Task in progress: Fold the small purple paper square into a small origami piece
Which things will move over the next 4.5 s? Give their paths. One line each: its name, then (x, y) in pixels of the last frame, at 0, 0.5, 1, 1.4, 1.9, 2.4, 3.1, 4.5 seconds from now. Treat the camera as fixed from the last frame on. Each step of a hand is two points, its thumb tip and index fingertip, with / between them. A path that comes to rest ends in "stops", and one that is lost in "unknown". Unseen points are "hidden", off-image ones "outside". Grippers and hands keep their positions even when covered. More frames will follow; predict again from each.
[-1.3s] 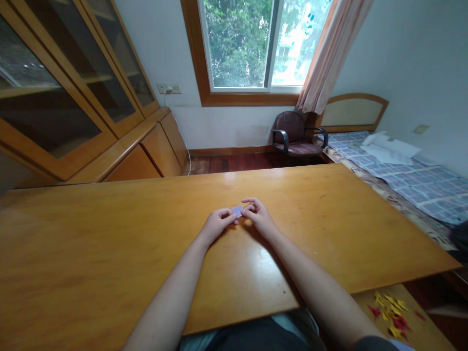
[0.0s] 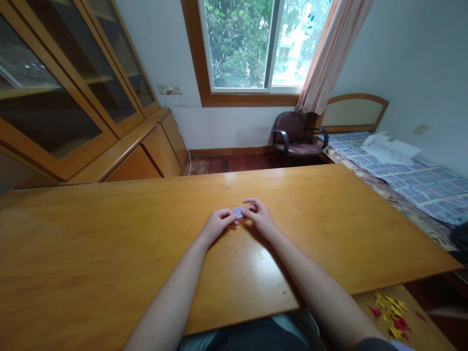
right hand: (242, 211)/(244, 204) (241, 213)/(244, 204) (239, 215)/(242, 205) (240, 214)/(243, 205) (240, 214)/(240, 208) (241, 215)/(240, 209) (242, 215)/(238, 209) (241, 214)/(238, 214)

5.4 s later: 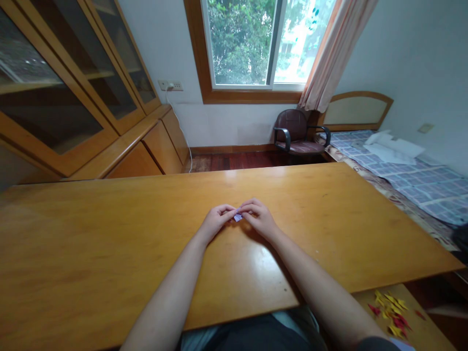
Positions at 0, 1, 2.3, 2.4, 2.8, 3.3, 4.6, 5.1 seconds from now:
right hand: (243, 213)/(238, 213) (241, 213)/(240, 212) (241, 212)/(242, 203) (241, 212)/(243, 203) (242, 211)/(243, 203) (239, 216)/(241, 210) stops

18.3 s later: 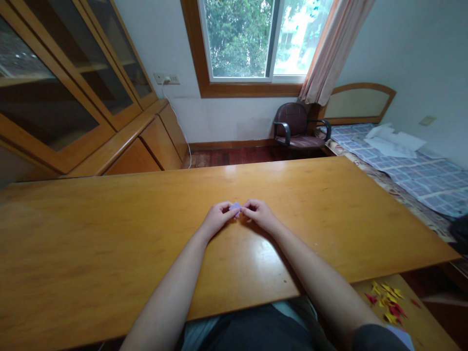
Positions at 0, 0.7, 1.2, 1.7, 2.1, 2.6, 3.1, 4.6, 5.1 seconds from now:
small purple origami paper: (235, 210) (237, 208) (239, 206) (239, 208) (238, 207) (238, 206) (237, 207) (237, 211) (242, 199)
left hand: (239, 210)/(237, 215) (236, 207)/(234, 211) (239, 210)/(237, 214) (239, 211)/(236, 215) (237, 209)/(233, 213) (236, 208)/(236, 212) (233, 205)/(235, 210) (234, 205)/(235, 213) (234, 208)/(239, 199)
right hand: (240, 210)/(242, 213) (240, 212)/(242, 215) (240, 210)/(244, 214) (240, 213)/(242, 216) (243, 212)/(242, 216) (243, 210)/(241, 214) (242, 211)/(242, 216) (241, 211)/(242, 214) (245, 201)/(246, 206)

